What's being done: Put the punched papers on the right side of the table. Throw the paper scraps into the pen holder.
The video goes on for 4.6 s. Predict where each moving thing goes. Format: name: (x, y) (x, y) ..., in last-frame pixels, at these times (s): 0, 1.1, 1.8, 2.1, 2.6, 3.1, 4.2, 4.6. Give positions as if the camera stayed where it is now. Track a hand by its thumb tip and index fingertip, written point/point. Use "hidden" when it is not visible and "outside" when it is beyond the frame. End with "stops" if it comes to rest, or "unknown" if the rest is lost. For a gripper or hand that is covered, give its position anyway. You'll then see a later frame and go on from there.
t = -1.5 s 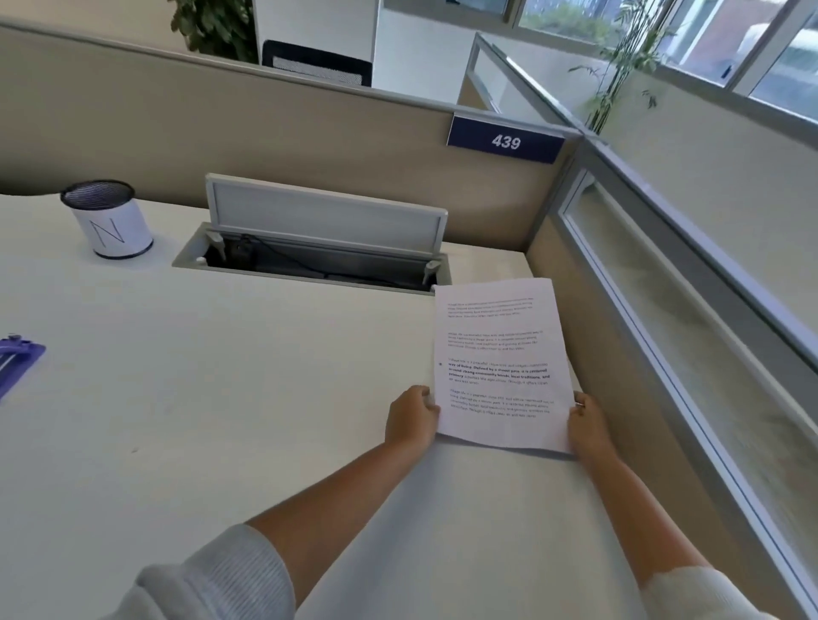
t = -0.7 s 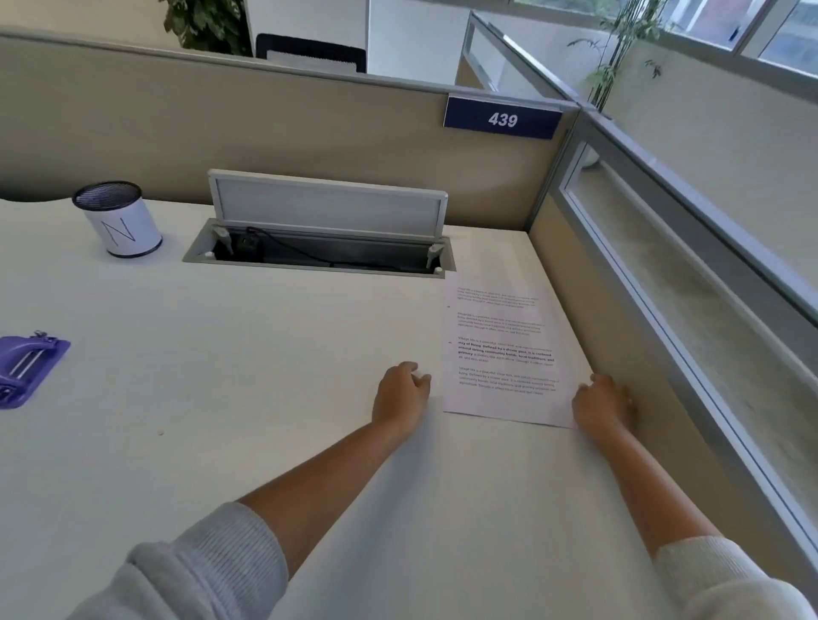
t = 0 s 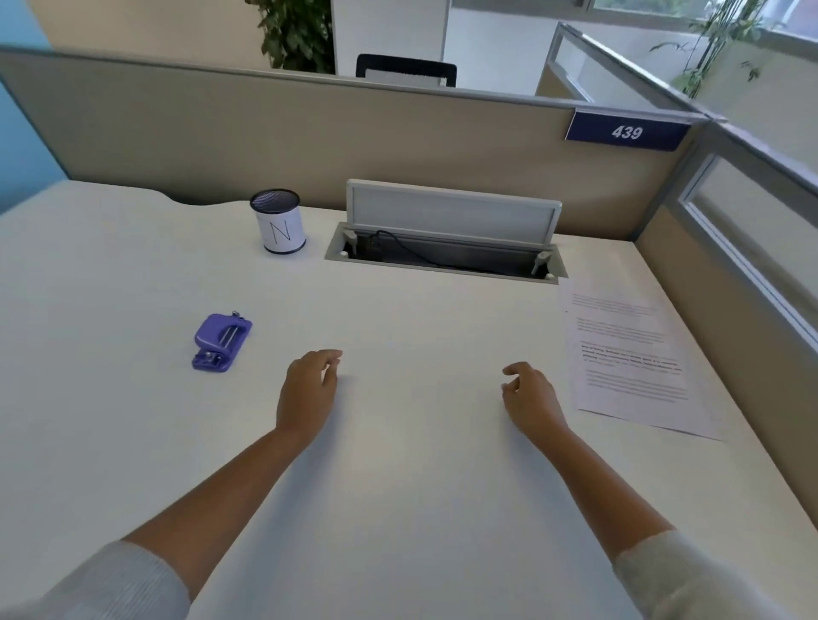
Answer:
left hand: (330, 363)/(338, 353) (269, 366)/(285, 352) (134, 368)/(112, 355) (137, 363)/(116, 348) stops
right hand: (511, 381)/(505, 371) (354, 373)/(353, 375) (364, 348)/(361, 372) (363, 370)/(361, 363) (365, 361)/(358, 364) (367, 371)/(352, 369) (366, 360)/(365, 360) (367, 357)/(368, 363)

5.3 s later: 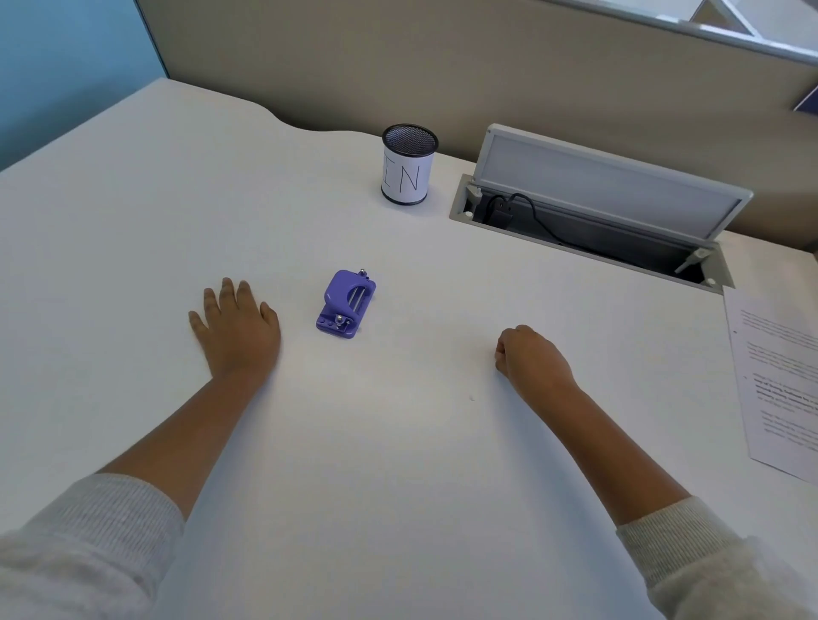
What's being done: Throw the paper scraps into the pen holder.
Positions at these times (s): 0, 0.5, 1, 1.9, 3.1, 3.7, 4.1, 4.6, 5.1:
right hand: (516, 352)/(508, 358) (488, 287)/(493, 300) (442, 144)/(452, 155) (446, 191)/(445, 196) (492, 365)/(489, 366) (504, 360)/(497, 367) (497, 341)/(508, 346) (456, 187)/(456, 192) (427, 110)/(432, 122)

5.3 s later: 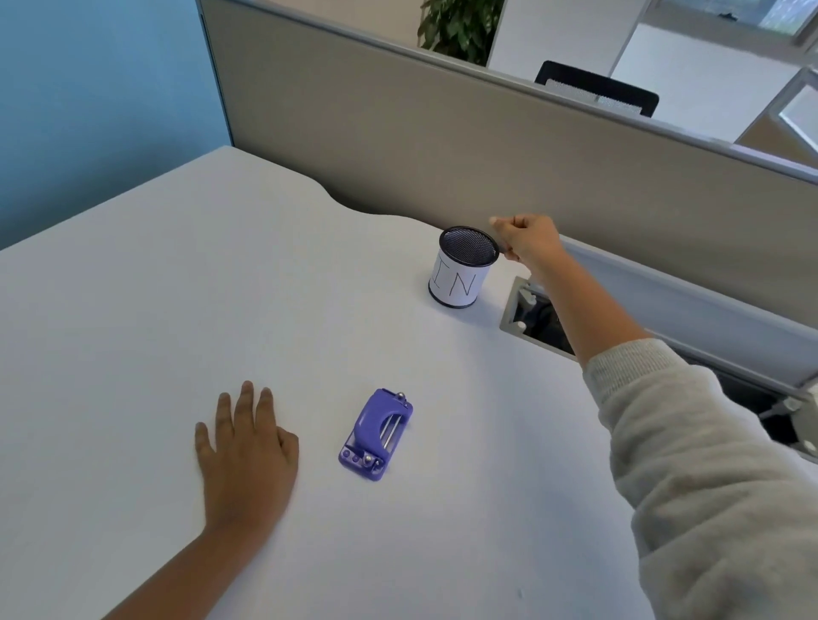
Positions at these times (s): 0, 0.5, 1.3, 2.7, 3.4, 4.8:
right hand: (491, 217)/(498, 234) (514, 452)/(515, 454) (533, 598)/(535, 584) (523, 573)/(530, 582) (549, 538)/(547, 562) (549, 541)/(546, 554)

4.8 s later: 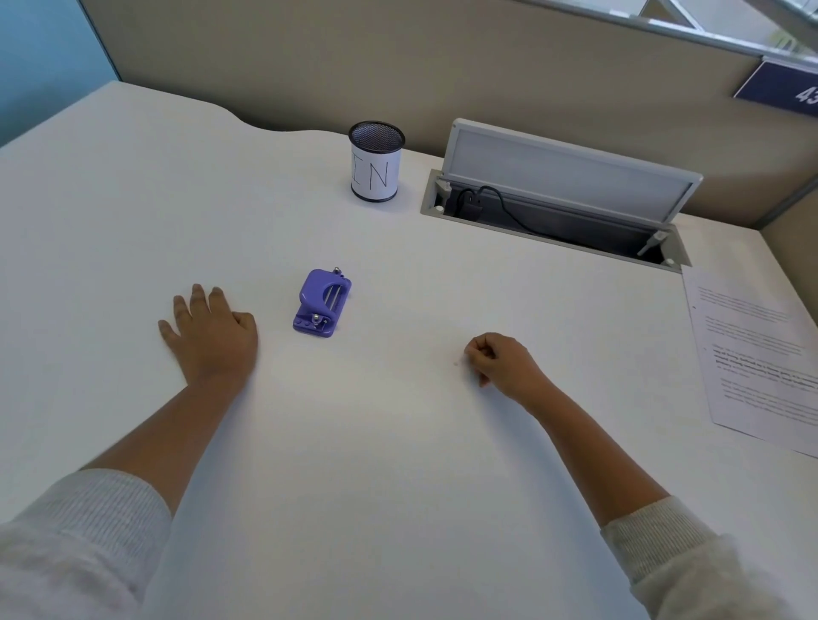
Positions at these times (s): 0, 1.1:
tiny white paper scrap: (456, 363) (449, 247)
right hand: (471, 350)/(470, 359) (450, 246)/(456, 262)

